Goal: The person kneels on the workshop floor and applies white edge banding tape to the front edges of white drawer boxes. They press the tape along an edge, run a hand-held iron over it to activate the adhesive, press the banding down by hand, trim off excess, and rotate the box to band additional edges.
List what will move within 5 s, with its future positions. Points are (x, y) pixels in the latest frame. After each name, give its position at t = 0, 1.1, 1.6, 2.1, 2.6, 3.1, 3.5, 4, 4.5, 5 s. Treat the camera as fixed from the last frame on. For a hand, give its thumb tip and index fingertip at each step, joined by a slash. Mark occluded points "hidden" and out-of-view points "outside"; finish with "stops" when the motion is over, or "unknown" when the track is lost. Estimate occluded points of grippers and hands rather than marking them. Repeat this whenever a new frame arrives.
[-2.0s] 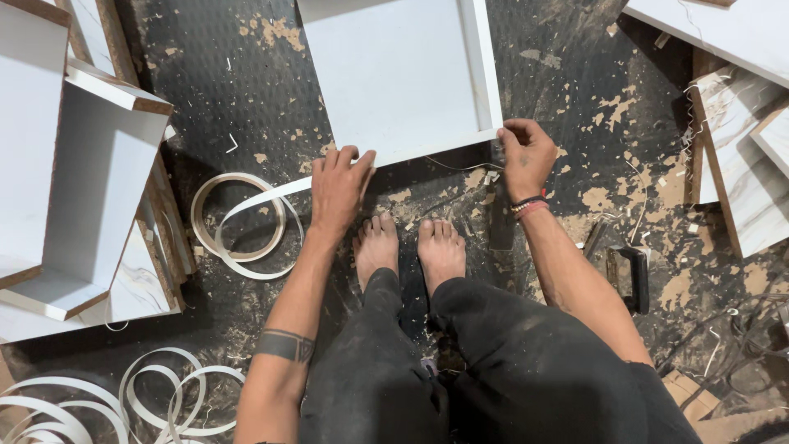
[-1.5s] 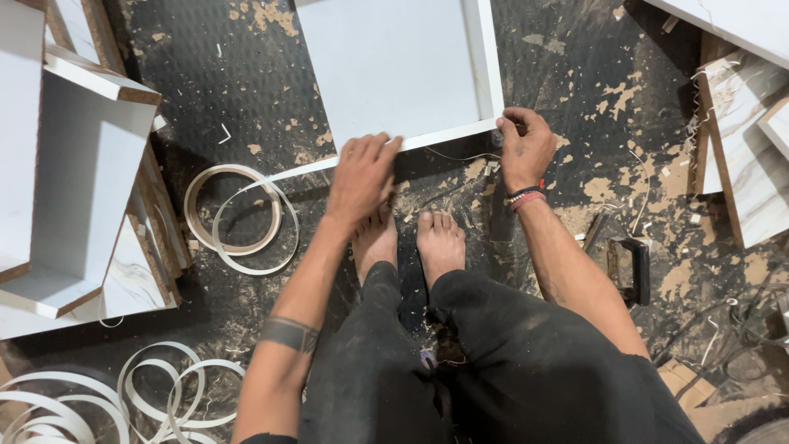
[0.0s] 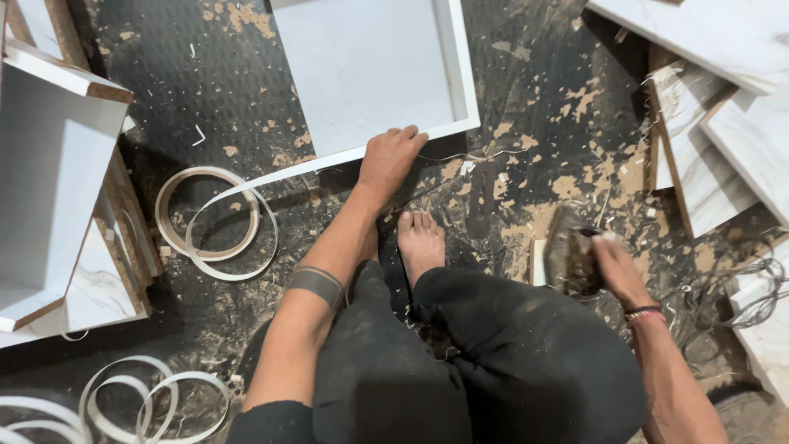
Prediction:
clothes iron with black handle: (574, 254) (401, 128) (387, 137) (470, 115) (410, 129) (389, 134) (478, 115) (444, 125) (340, 151) (321, 154)
roll of white edge banding tape: (212, 217) (207, 218) (205, 219) (195, 219) (205, 212) (207, 214) (198, 218) (207, 211) stops
left hand: (413, 151)/(423, 138) (356, 160)/(351, 158) (328, 167)/(326, 155) (393, 166)/(393, 146) (327, 169)/(328, 159) (329, 171)/(324, 153) (405, 140)/(401, 120) (326, 167)/(324, 155) (326, 164)/(320, 153) (320, 156)/(315, 160)
right hand: (599, 239)/(592, 255) (408, 115)/(427, 112) (394, 123)/(407, 113) (485, 89)/(508, 93) (419, 106)/(437, 108) (390, 121)/(406, 113) (492, 88)/(514, 87) (457, 102)/(478, 103) (350, 131)/(370, 127) (337, 135)/(356, 131)

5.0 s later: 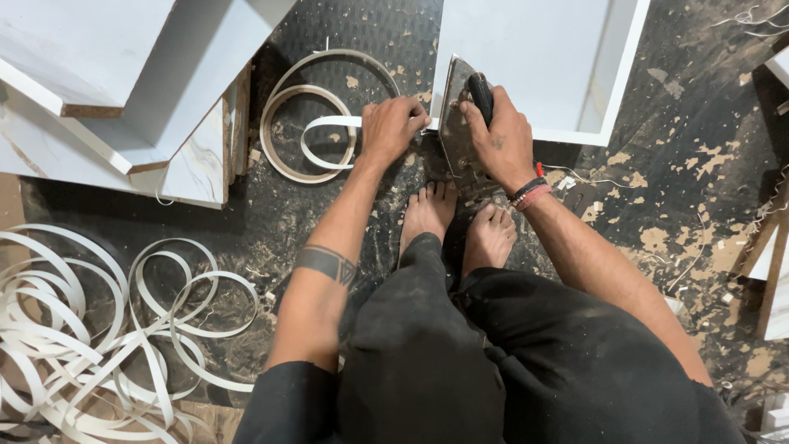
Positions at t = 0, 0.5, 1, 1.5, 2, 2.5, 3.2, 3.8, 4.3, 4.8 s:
white three-sided drawer box: (540, 54) (540, 54) (540, 54) (540, 54) (540, 54) (540, 54) (540, 54) (540, 54) (545, 44) (531, 84)
clothes iron with black handle: (465, 116) (458, 117) (458, 119) (458, 120) (459, 120) (459, 122) (641, 162) (633, 318) (646, 304) (646, 304)
left hand: (429, 119)/(421, 121) (429, 117)/(423, 118) (430, 119)/(424, 119) (429, 118)/(424, 118) (428, 118)/(423, 121) (393, 134)/(392, 104) (434, 131)/(433, 124) (457, 137)/(452, 124) (463, 137)/(460, 125) (476, 137)/(483, 117)
right hand: (465, 103)/(483, 106) (460, 103)/(479, 105) (460, 105)/(481, 107) (460, 107)/(483, 104) (461, 108)/(484, 104) (458, 108)/(481, 106) (645, 149)/(667, 146) (632, 310)/(649, 302) (526, 141)/(536, 127) (478, 151)/(489, 166)

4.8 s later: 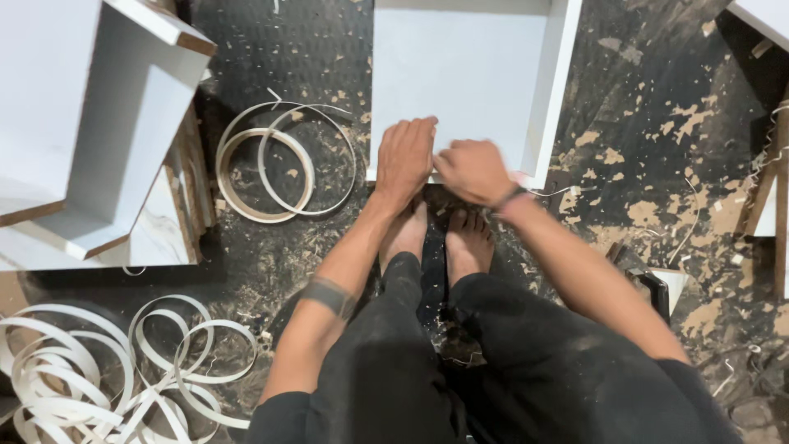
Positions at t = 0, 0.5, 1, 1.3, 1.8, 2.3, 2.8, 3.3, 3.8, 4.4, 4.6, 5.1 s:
white three-sided drawer box: (469, 86) (467, 83) (467, 88) (464, 89) (473, 92) (471, 88) (531, 39) (549, 28) (494, 44) (472, 63) stops
left hand: (431, 146)/(434, 124) (434, 136)/(418, 132) (418, 131)/(407, 115) (428, 150)/(415, 127) (470, 197)/(471, 158) (412, 189)/(408, 153) (357, 19)/outside (346, 209)/(346, 186) (292, 136)/(280, 126) (413, 196)/(407, 182) (392, 183)/(393, 177) (378, 156)/(378, 135)
right hand: (437, 159)/(453, 171) (475, 159)/(484, 145) (415, 149)/(423, 152) (468, 148)/(477, 152) (470, 144)/(475, 145) (512, 145)/(517, 118) (444, 189)/(448, 154) (591, 134)/(580, 123) (452, 163)/(455, 137) (473, 198)/(467, 199) (524, 171)/(524, 174) (567, 145)/(570, 146)

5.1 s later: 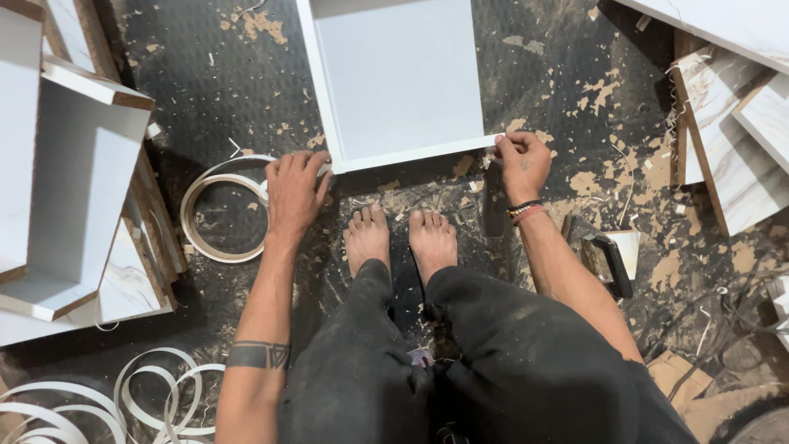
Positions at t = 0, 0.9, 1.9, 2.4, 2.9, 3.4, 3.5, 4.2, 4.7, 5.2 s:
clothes iron with black handle: (598, 259) (598, 259) (528, 178) (472, 144) (418, 149) (493, 136) (468, 141) (336, 158) stops
left hand: (329, 174)/(326, 155) (420, 160)/(421, 155) (421, 158)/(420, 157) (413, 160)/(415, 157) (358, 167)/(357, 168) (362, 166)/(360, 166) (362, 166)/(360, 165) (320, 164)/(315, 157) (334, 161)/(329, 160) (330, 157)/(329, 159)
right hand: (500, 133)/(504, 134) (504, 145)/(500, 141) (554, 164)/(555, 165) (482, 122)/(499, 117) (414, 134)/(425, 125) (504, 115)/(519, 115) (476, 118)/(493, 115) (340, 143)/(358, 136) stops

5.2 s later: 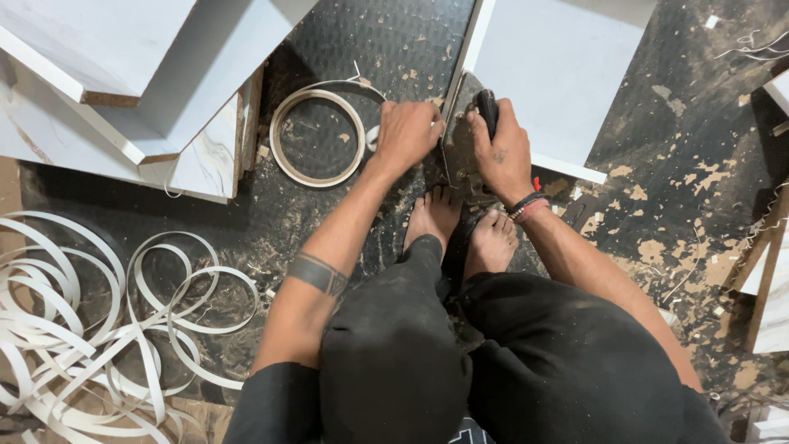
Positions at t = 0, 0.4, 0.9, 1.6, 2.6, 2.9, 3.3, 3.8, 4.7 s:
clothes iron with black handle: (467, 130) (467, 131) (463, 129) (459, 133) (458, 137) (482, 138) (582, 168) (615, 273) (631, 325)
left hand: (439, 124)/(435, 125) (426, 129)/(422, 128) (416, 129)/(414, 124) (398, 123)/(403, 101) (404, 112)/(411, 95) (426, 126)/(432, 107) (454, 141)/(458, 133) (456, 139)/(457, 133) (504, 97)/(504, 68)
right hand: (473, 114)/(490, 118) (472, 113)/(487, 115) (469, 113)/(485, 114) (463, 111)/(478, 101) (459, 105)/(470, 83) (488, 121)/(498, 113) (606, 158)/(614, 164) (636, 270)/(633, 269) (496, 114)/(500, 129)

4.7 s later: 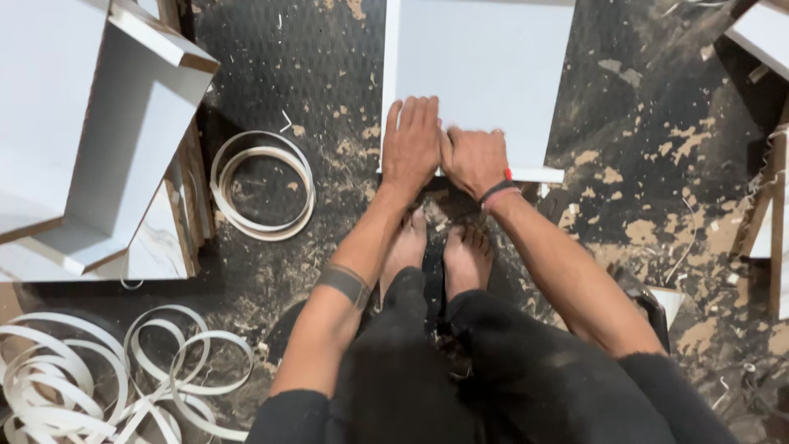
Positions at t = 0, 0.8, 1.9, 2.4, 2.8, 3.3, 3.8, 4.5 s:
left hand: (441, 118)/(434, 89) (473, 191)/(472, 135) (412, 176)/(413, 135) (411, 176)/(412, 137) (413, 176)/(410, 139) (409, 179)/(407, 141) (409, 181)/(407, 143) (440, 188)/(447, 147)
right hand: (440, 134)/(450, 147) (474, 138)/(476, 139) (558, 180)/(552, 181) (552, 180)/(560, 184) (552, 180)/(558, 183) (548, 180)/(547, 182) (556, 169)/(551, 178) (457, 152)/(475, 149)

